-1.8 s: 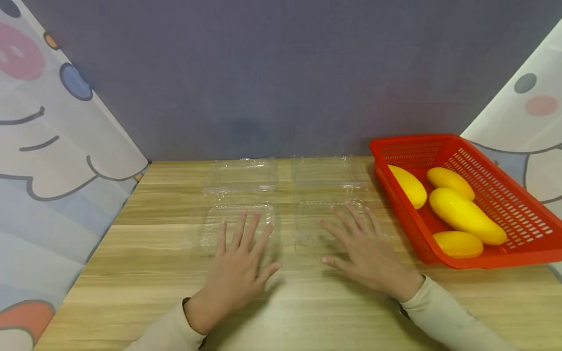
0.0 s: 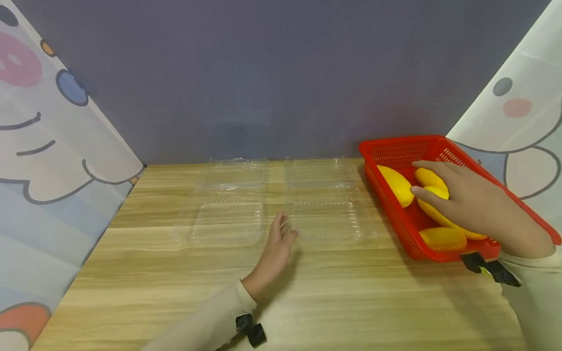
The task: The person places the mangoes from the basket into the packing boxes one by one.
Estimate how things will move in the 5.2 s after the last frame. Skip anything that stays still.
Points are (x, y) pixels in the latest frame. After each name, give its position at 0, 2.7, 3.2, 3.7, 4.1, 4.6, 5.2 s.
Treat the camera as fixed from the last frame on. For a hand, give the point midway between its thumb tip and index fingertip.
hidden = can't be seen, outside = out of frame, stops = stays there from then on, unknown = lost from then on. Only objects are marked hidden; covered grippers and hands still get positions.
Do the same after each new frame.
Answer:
large yellow mango: (396, 185) hidden (397, 177) (398, 170) (401, 174) (395, 172) (399, 173)

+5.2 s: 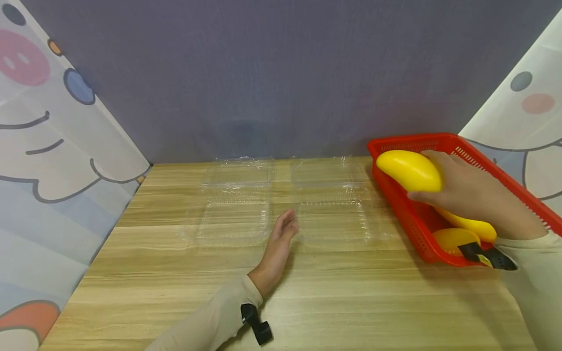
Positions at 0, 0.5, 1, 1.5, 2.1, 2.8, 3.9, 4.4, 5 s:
large yellow mango: (411, 173) (418, 184) (416, 185) (390, 193) (365, 202) (358, 208) (334, 205) (327, 211) (327, 220)
right hand: (418, 176) (426, 186) (423, 188) (397, 196) (376, 205) (365, 211) (345, 208) (339, 212) (338, 218)

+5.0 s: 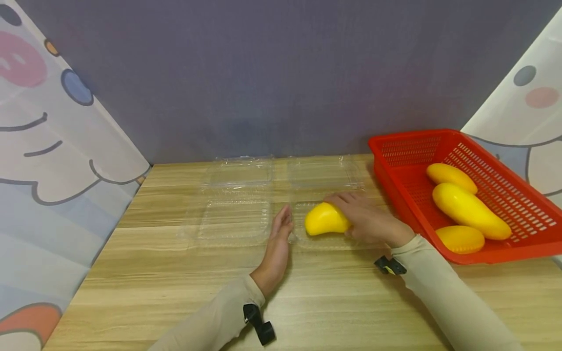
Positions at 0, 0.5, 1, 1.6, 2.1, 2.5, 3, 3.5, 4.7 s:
large yellow mango: (328, 219) (328, 222) (329, 221) (327, 219) (321, 219) (318, 219) (314, 220) (315, 218) (319, 215)
right hand: (339, 218) (336, 218) (337, 218) (339, 216) (331, 217) (326, 215) (322, 215) (323, 215) (363, 213)

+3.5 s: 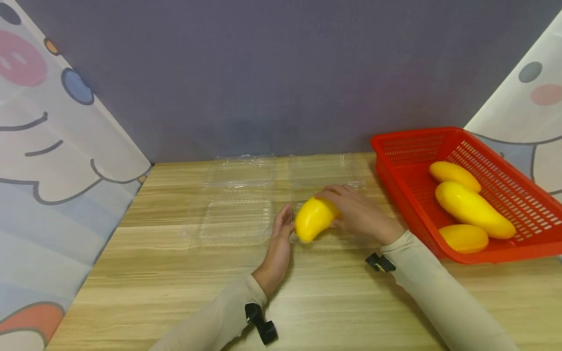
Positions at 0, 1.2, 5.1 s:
small yellow mango: (463, 238) (463, 238) (445, 224)
right hand: (325, 214) (366, 212) (451, 231)

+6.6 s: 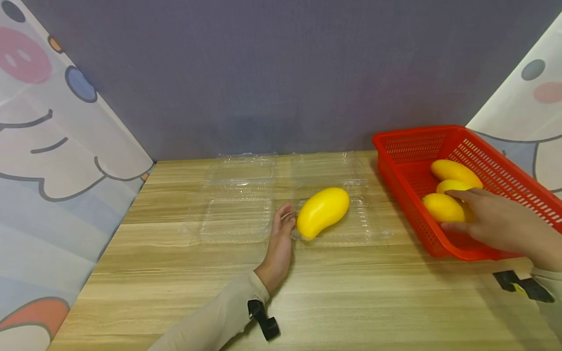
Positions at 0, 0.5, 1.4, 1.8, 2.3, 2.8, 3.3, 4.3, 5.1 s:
small yellow mango: (445, 209) (447, 206) (435, 201) (418, 200) (398, 203) (376, 212) (363, 216) (356, 221) (353, 222)
right hand: (453, 213) (455, 210) (441, 204) (424, 202) (402, 206) (378, 215) (365, 219) (360, 223) (357, 225)

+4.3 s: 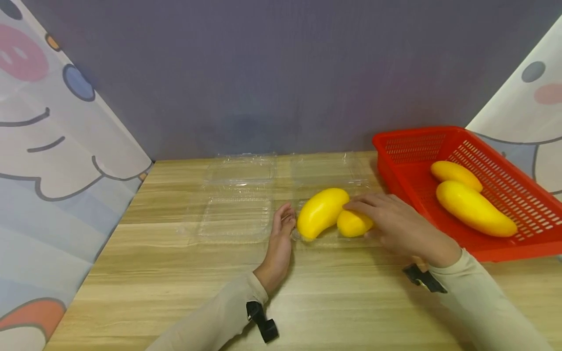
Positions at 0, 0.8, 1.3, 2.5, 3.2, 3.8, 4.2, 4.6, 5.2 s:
left hand: (291, 213) (290, 214) (290, 213) (290, 213) (291, 214) (291, 214) (291, 212) (292, 199) (291, 199)
right hand: (360, 224) (356, 226) (356, 227) (353, 227) (328, 212) (329, 211) (330, 210) (356, 192) (368, 191)

